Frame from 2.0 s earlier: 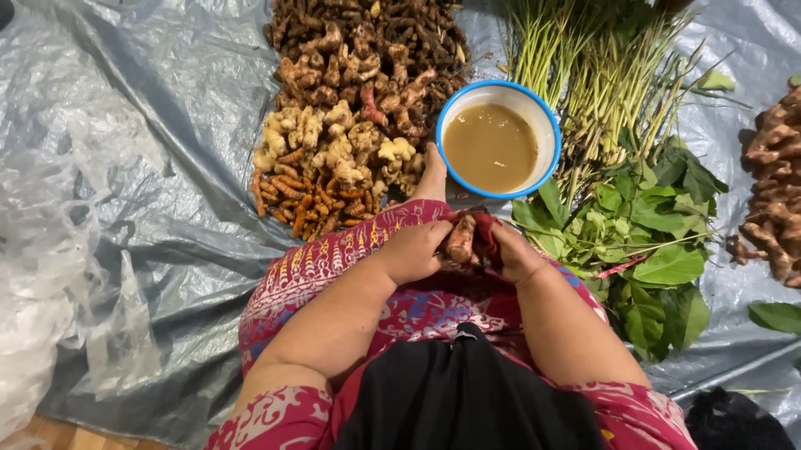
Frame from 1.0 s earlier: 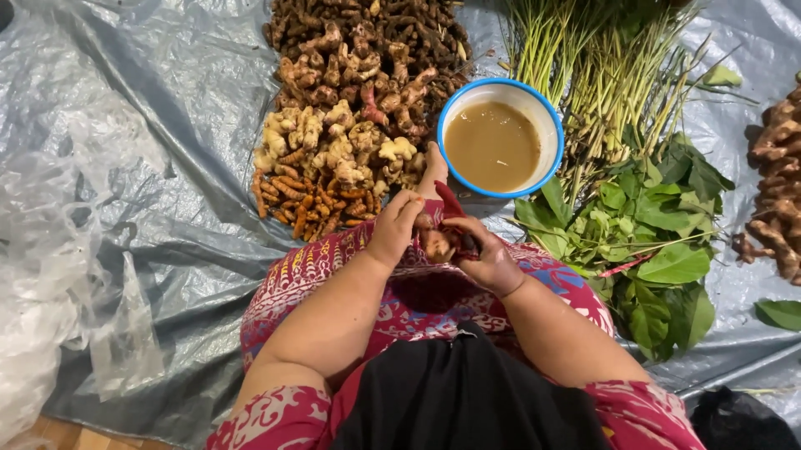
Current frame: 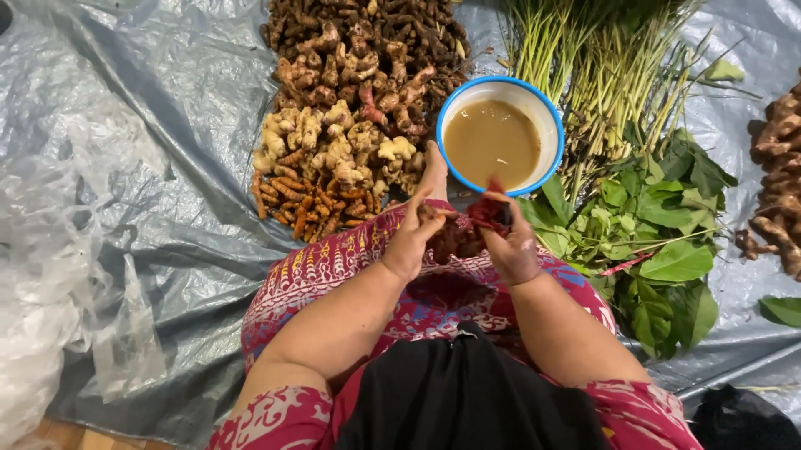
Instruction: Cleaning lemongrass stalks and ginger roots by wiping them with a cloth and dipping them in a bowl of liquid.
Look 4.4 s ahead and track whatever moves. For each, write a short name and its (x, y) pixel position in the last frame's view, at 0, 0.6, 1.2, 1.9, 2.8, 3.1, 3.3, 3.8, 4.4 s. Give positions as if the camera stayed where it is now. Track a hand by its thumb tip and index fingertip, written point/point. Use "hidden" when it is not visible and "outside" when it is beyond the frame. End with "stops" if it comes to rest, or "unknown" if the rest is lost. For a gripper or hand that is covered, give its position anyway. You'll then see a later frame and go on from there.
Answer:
red cloth: (489, 210) (466, 219) (466, 238) (480, 204) (469, 223) (481, 215) (495, 216) (504, 205) (499, 197)
knobby pinkish ginger root: (451, 235) (441, 228) (440, 220) (439, 224) (439, 218) (451, 214) (461, 198) (476, 175) (467, 167)
long branched ginger root: (411, 91) (411, 91) (411, 91) (411, 91) (411, 91) (411, 91) (411, 91) (411, 91) (406, 67)
left hand: (441, 220)/(427, 189) (439, 216)/(430, 186) (418, 200)/(412, 196) (433, 210)/(424, 201) (439, 207)/(428, 187) (448, 196)/(443, 178) (426, 155)/(428, 150) (407, 112)/(404, 101) (403, 93)/(397, 63)
right hand: (469, 222)/(481, 191) (457, 225)/(457, 210) (458, 241)/(457, 199) (485, 227)/(478, 186) (462, 243)/(458, 212) (473, 234)/(471, 210) (480, 217)/(481, 195) (497, 199)/(499, 184) (496, 193)/(494, 182)

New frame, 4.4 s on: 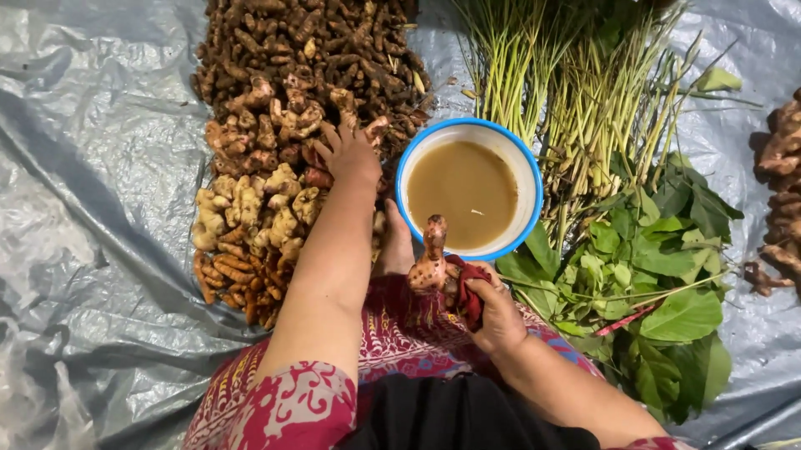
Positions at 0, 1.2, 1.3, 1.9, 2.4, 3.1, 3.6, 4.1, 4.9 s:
red cloth: (471, 288) (503, 272) (549, 259) (567, 241) (553, 228) (488, 272) (519, 287) (490, 293) (482, 321)
knobby pinkish ginger root: (431, 262) (475, 241) (545, 213) (549, 217) (555, 232) (573, 274) stops
long branched ginger root: (368, 134) (335, 185) (359, 217) (433, 281) (438, 278) (450, 292) (445, 301) (466, 311) (455, 350)
left hand: (366, 163)/(357, 132) (312, 193)/(333, 195) (344, 228)/(358, 229) (421, 289)/(429, 269) (435, 291)/(431, 271) (448, 326)/(445, 292) (443, 332)/(431, 296) (466, 350)/(457, 313) (427, 372)/(425, 344)
right hand: (467, 284)/(464, 270) (496, 264)/(502, 248) (554, 245)/(567, 234) (556, 232)/(564, 226) (552, 250)/(541, 228) (475, 290)/(475, 278) (515, 276)/(517, 269) (499, 283)/(487, 272) (480, 318)/(480, 301)

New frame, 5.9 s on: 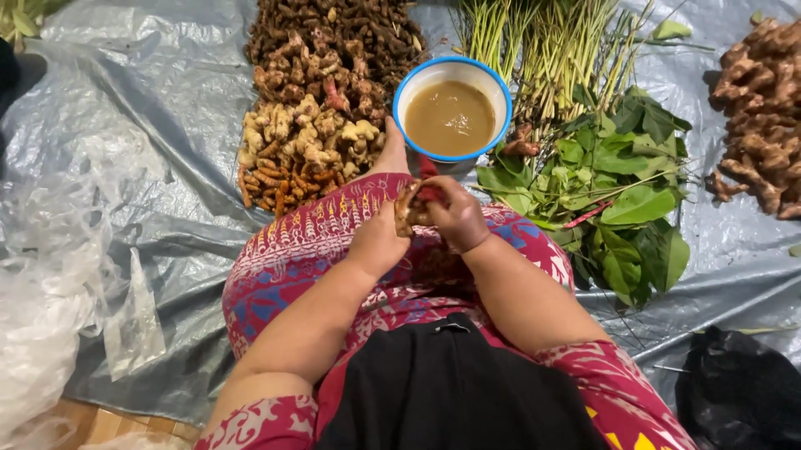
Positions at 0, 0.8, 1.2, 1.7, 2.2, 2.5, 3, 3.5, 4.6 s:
red cloth: (428, 185) (451, 203) (429, 222) (450, 198) (464, 188) (455, 191) (440, 206) (446, 233) (556, 185)
long branched ginger root: (409, 207) (428, 175) (402, 208) (425, 213) (423, 204) (423, 199) (416, 198) (403, 186) (582, 126)
left hand: (405, 230)/(396, 215) (427, 227)/(411, 205) (406, 203)/(391, 170) (422, 204)/(409, 208) (408, 194)/(397, 177) (416, 213)/(410, 176) (405, 209)/(404, 179) (392, 188)/(392, 157) (370, 158)/(367, 141)
right hand: (428, 204)/(423, 181) (439, 194)/(442, 163) (418, 233)/(409, 205) (446, 196)/(435, 186) (449, 190)/(452, 176) (441, 195)/(440, 182) (430, 204)/(425, 195) (449, 218)/(430, 202) (568, 150)/(568, 159)

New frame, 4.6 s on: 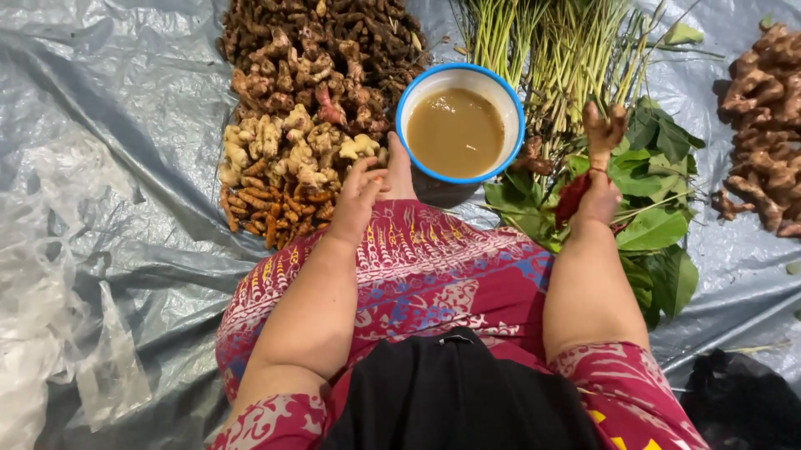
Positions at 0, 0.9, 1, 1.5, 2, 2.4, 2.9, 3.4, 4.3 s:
red cloth: (572, 198) (569, 205) (568, 195) (433, 239) (419, 233) (421, 229) (433, 219) (437, 203) (441, 230)
long branched ginger root: (602, 135) (552, 162) stops
short brown ginger root: hidden hidden hidden (355, 101) (349, 94) (355, 95) (358, 123) (417, 229) (434, 249)
left hand: (378, 179)/(373, 157) (372, 175)/(374, 163) (355, 165)/(357, 155) (338, 135)/(335, 124) (347, 101)/(336, 93) (356, 101)/(344, 87) (359, 95)/(335, 90) (431, 237)/(424, 210) (434, 268)/(431, 219)
right hand: (587, 162)/(584, 169) (568, 183)/(577, 182) (573, 172)/(581, 169) (440, 224)/(428, 214) (426, 210)/(422, 200) (427, 203)/(421, 196) (437, 200)/(439, 185) (441, 233)/(434, 211) (443, 230)/(435, 210)

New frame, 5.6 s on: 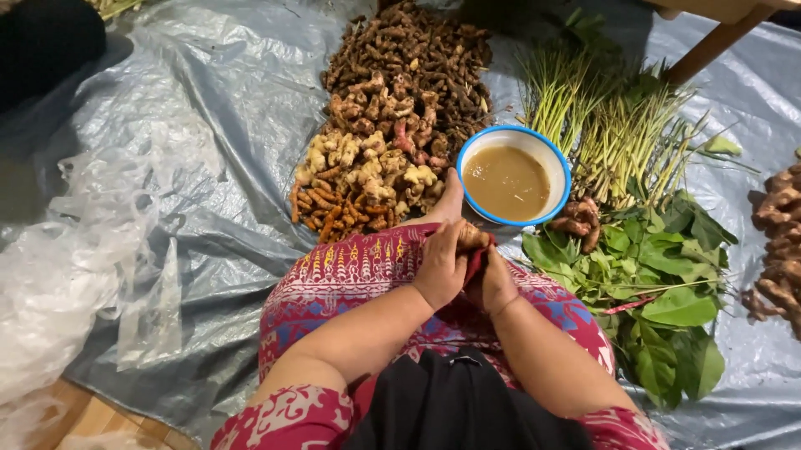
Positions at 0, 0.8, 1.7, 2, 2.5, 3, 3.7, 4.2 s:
red cloth: (476, 265) (486, 245) (488, 244) (506, 237) (512, 228) (494, 251) (513, 250) (508, 247)
short brown ginger root: (471, 236) (468, 253) (484, 268) (477, 260) (472, 246) (491, 269) (492, 245) (504, 256)
left hand: (469, 259)/(466, 220) (478, 246)/(476, 242) (477, 287)/(494, 261) (479, 255)/(468, 235) (469, 263)/(465, 239) (482, 289)/(493, 265) (477, 266)/(475, 238) (487, 281)/(487, 256)
right hand: (489, 237)/(467, 234) (482, 249)/(477, 234) (485, 236)/(480, 230) (496, 236)/(505, 220) (513, 232)/(506, 214) (498, 244)/(495, 236) (516, 234)/(501, 228) (525, 229)/(518, 221)

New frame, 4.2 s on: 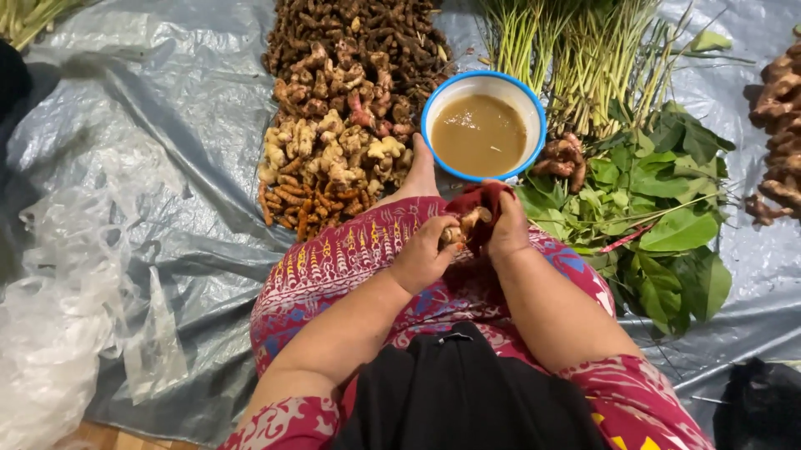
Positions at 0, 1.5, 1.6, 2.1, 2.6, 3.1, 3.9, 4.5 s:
red cloth: (481, 206) (568, 170) (594, 163) (591, 159) (603, 155) (458, 209) (457, 206) (445, 161)
short brown ginger root: (464, 226) (575, 140) (594, 135) (582, 138) (576, 145) stops
small reddish ginger piece: (360, 116) (360, 116) (360, 116) (360, 116) (360, 116) (345, 112) (344, 85) (378, 132)
left hand: (463, 248)/(459, 222) (439, 201)/(431, 160) (424, 187)/(407, 151) (332, 146)/(312, 131) (302, 146)/(299, 136) (358, 137)/(353, 122) (335, 80)/(340, 86) (438, 109)/(456, 116)
right hand: (495, 185)/(487, 177) (577, 146)/(575, 151) (592, 137)/(597, 141) (585, 161)/(592, 157) (597, 155)/(599, 142) (469, 189)/(466, 180) (460, 171)/(461, 167) (439, 195)/(438, 167)

